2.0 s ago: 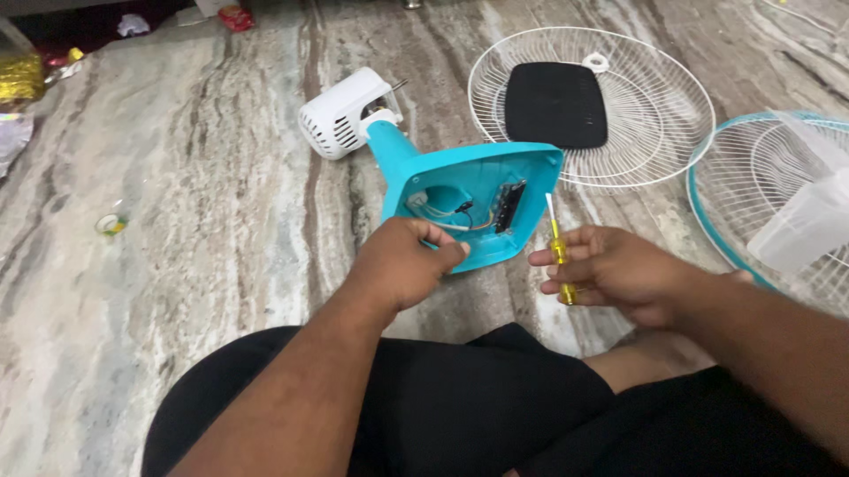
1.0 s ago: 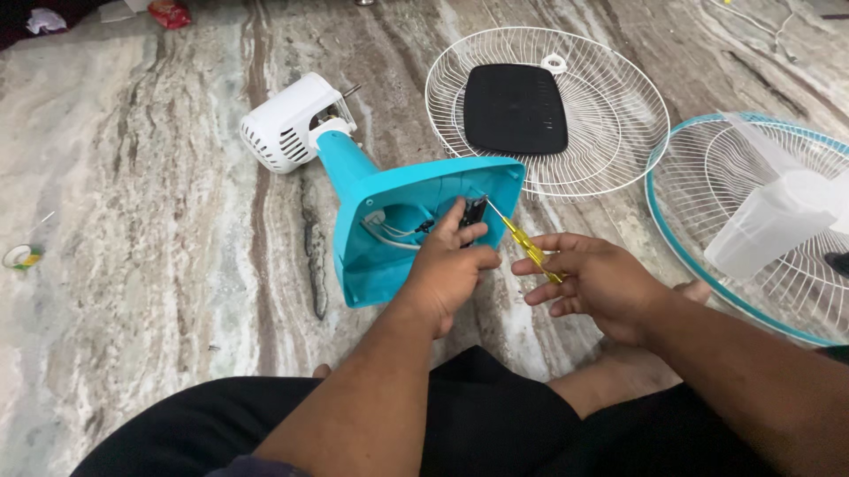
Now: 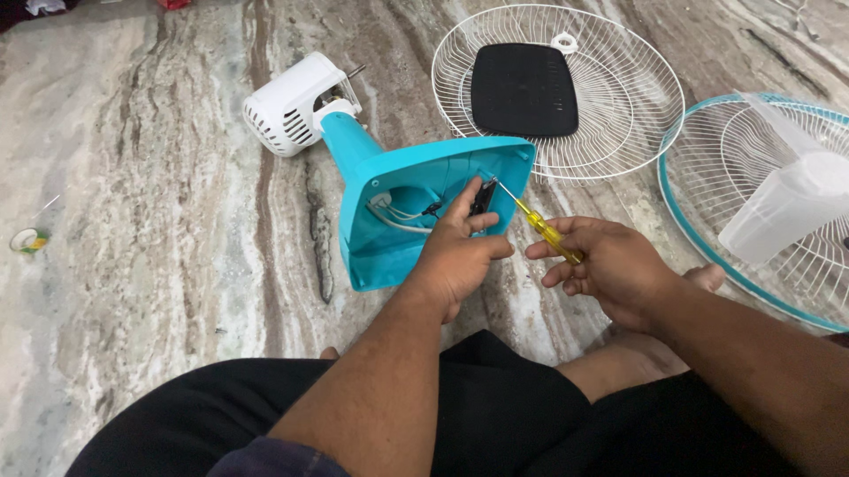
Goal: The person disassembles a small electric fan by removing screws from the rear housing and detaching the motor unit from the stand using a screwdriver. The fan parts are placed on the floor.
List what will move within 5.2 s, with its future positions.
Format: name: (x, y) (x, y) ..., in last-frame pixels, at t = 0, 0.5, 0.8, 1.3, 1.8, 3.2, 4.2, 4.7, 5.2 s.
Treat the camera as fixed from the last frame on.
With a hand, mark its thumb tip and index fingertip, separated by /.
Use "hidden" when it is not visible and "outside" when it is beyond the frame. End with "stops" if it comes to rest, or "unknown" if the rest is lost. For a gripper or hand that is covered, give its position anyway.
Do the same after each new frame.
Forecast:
teal fan stand with white motor: (378, 180) (377, 179) (378, 180) (376, 180) (375, 183) (360, 184) stops
yellow screwdriver: (537, 223) (544, 218) (539, 219) (539, 215) (539, 217) (516, 237) (506, 238) stops
left hand: (507, 253)/(472, 183) (509, 252)/(475, 179) (510, 251)/(476, 177) (507, 255)/(477, 181) (504, 257)/(476, 184) (515, 217)/(521, 250) (501, 224)/(509, 219) (513, 231)/(503, 223) (516, 236)/(503, 222)
right hand: (569, 241)/(544, 233) (566, 234)/(550, 229) (568, 230)/(550, 231) (567, 232)/(551, 226) (550, 240)/(549, 217) (554, 223)/(535, 248) (541, 254)/(520, 264) (541, 250)/(529, 262) (536, 247)/(538, 259)

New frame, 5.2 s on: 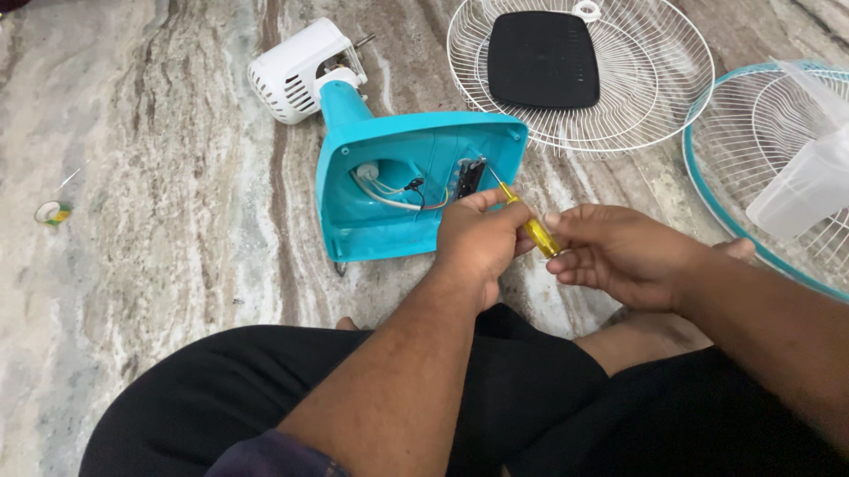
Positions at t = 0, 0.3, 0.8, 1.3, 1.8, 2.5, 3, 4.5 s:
yellow screwdriver: (523, 212) (517, 212) (526, 203) (523, 211) (527, 218) (548, 201) stops
left hand: (531, 206)/(517, 193) (525, 203)/(504, 188) (485, 164)/(496, 172) (483, 161)/(491, 171) (489, 157)/(490, 170) (493, 160)/(495, 170) (490, 161)/(494, 165) (489, 161)/(507, 159)
right hand: (551, 218)/(553, 232) (549, 239)/(539, 236) (550, 242)/(545, 231) (550, 236)/(541, 226) (554, 241)/(550, 227) (570, 234)/(561, 217) (566, 232)/(559, 218) (569, 219)/(561, 212)

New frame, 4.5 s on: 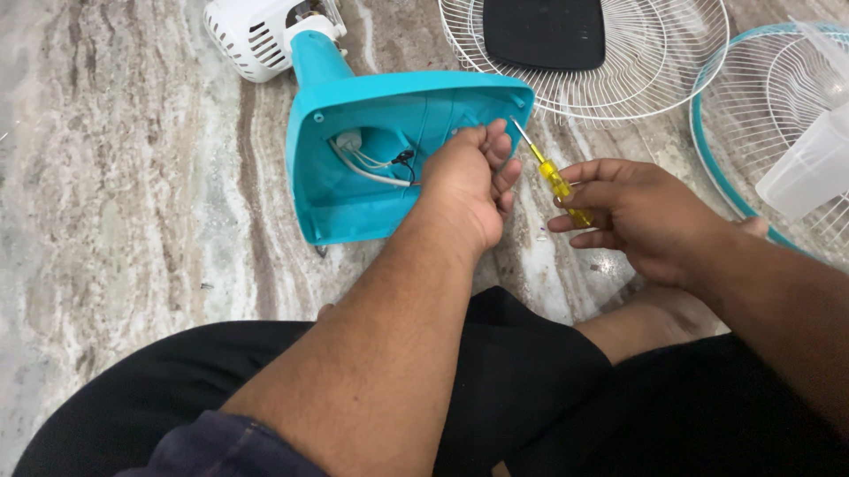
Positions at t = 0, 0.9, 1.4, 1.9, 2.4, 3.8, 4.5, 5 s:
teal fan stand with white motor: (353, 115) (353, 115) (353, 115) (353, 115) (359, 110) (404, 129) (367, 100) (368, 99)
yellow screwdriver: (550, 172) (581, 162) (594, 178) (630, 173) (608, 167) (586, 145) (585, 146) (545, 184)
black push-button switch block: hidden (463, 156) (463, 156) (463, 156) (463, 156) (509, 185) (511, 197) (473, 223)
left hand: (483, 128)/(502, 127) (561, 202)/(539, 207) (540, 169)/(531, 154) (386, 11)/(348, 10) (352, 127)/(285, 87) (371, 188)/(352, 129) (345, 142)/(314, 120) (355, 135)/(316, 110)
right hand: (570, 193)/(561, 185) (560, 185)/(574, 206) (592, 206)/(605, 219) (616, 189)/(621, 206) (596, 185)/(592, 202) (540, 165)/(507, 138) (552, 168)/(521, 158) (518, 211)/(504, 210)

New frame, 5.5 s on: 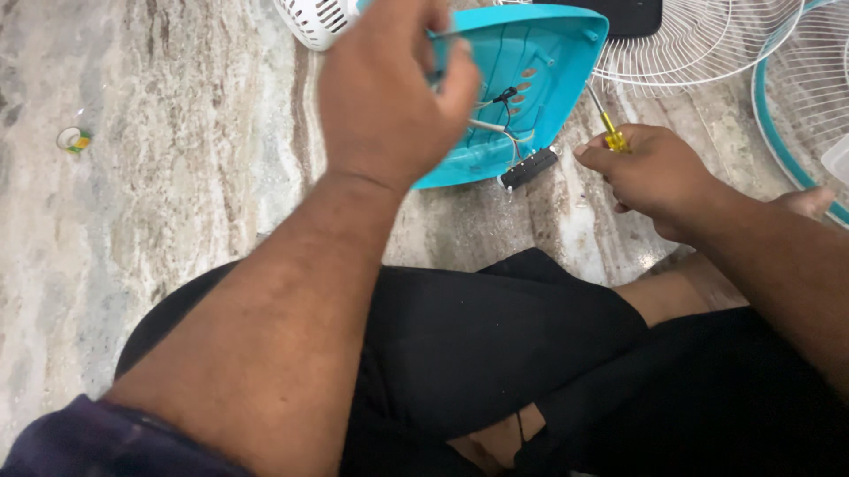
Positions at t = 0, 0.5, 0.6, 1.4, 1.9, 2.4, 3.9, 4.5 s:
teal fan stand with white motor: (484, 73) (484, 73) (484, 73) (484, 73) (450, 60) (502, 111) (465, 144) (460, 136)
yellow screwdriver: (614, 138) (600, 146) (596, 148) (616, 144) (644, 126) (651, 96) (643, 86) (695, 53)
left hand: (458, 67)/(438, 51) (474, 197)/(462, 150) (468, 196)/(450, 160) (499, 122)/(498, 108) (434, 35)/(389, 76) (467, 45)/(486, 139) (405, 62)/(385, 72) (383, 164)/(378, 136)
right hand: (580, 151)/(589, 166) (571, 162)/(582, 180) (570, 166)/(580, 182) (586, 158)/(609, 184) (625, 141)/(619, 157) (628, 70)/(606, 92) (590, 119)/(587, 109) (619, 97)/(658, 83)

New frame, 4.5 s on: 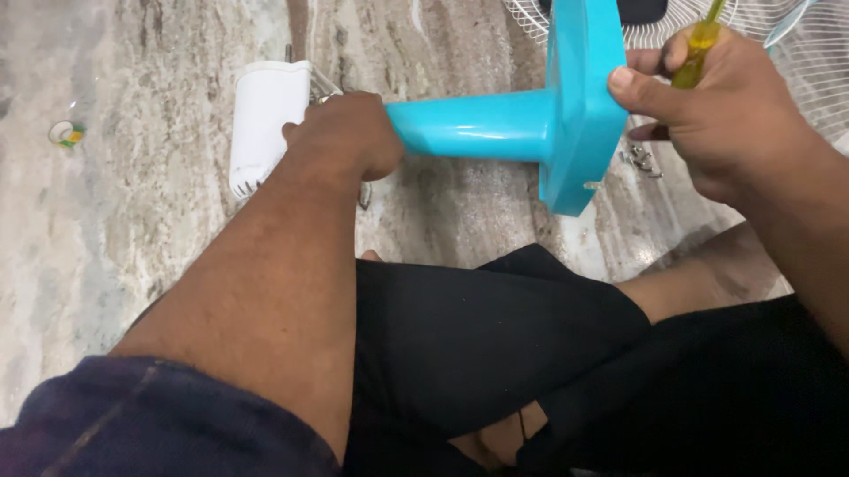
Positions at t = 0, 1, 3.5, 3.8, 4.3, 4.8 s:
teal fan stand with white motor: (458, 127) (303, 65) (294, 123) stops
yellow screwdriver: (703, 37) (644, 155) (463, 125) (436, 138) (468, 169) (461, 158)
black base cover plate: (639, 9) (639, 9) (612, 72) (544, 152) (530, 180) (530, 180)
left hand: (379, 158)/(374, 128) (321, 123)/(266, 61) (460, 136)/(436, 152) (421, 172)/(416, 178) (461, 179)/(439, 196) (442, 177)/(432, 188)
right hand: (623, 84)/(664, 69) (631, 120)/(620, 142) (633, 103)/(648, 92) (577, 246)/(585, 231) (594, 210)/(591, 199) (640, 189)/(631, 170)

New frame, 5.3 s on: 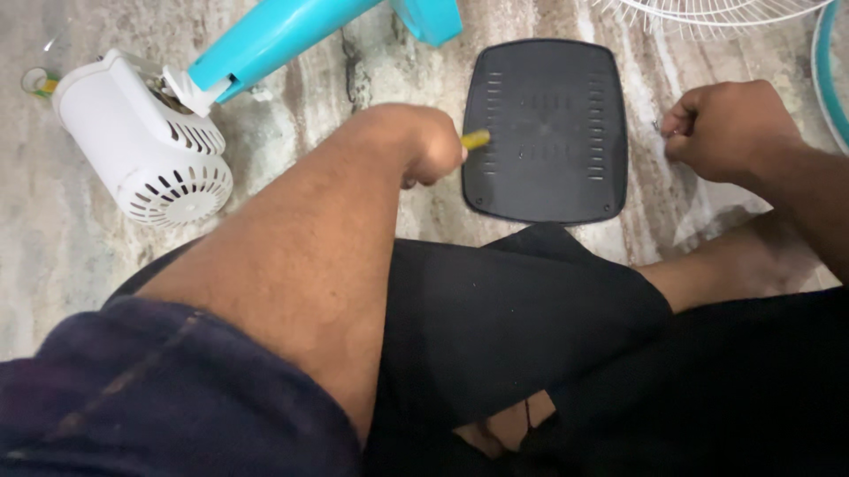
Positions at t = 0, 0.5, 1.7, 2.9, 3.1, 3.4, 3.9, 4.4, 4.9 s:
yellow screwdriver: (467, 142) (474, 159) (476, 162) (481, 160) stops
small bunch of silver screws: hidden (633, 105) (605, 179) stops
small silver screw: hidden hidden hidden hidden hidden (609, 160) (584, 169) (584, 169) hidden
left hand: (451, 156)/(432, 169) (469, 172)/(443, 197) (475, 175)/(448, 193) (476, 175)/(455, 192) (474, 176)/(453, 194) (476, 174)/(448, 196) stops
right hand: (674, 145)/(681, 136) (637, 120)/(639, 112) (636, 165)/(648, 138) (649, 179)/(668, 167) (650, 164)/(668, 158) (618, 158)/(619, 154) (677, 180)/(700, 146) (648, 163)/(654, 158) (638, 165)/(647, 132)

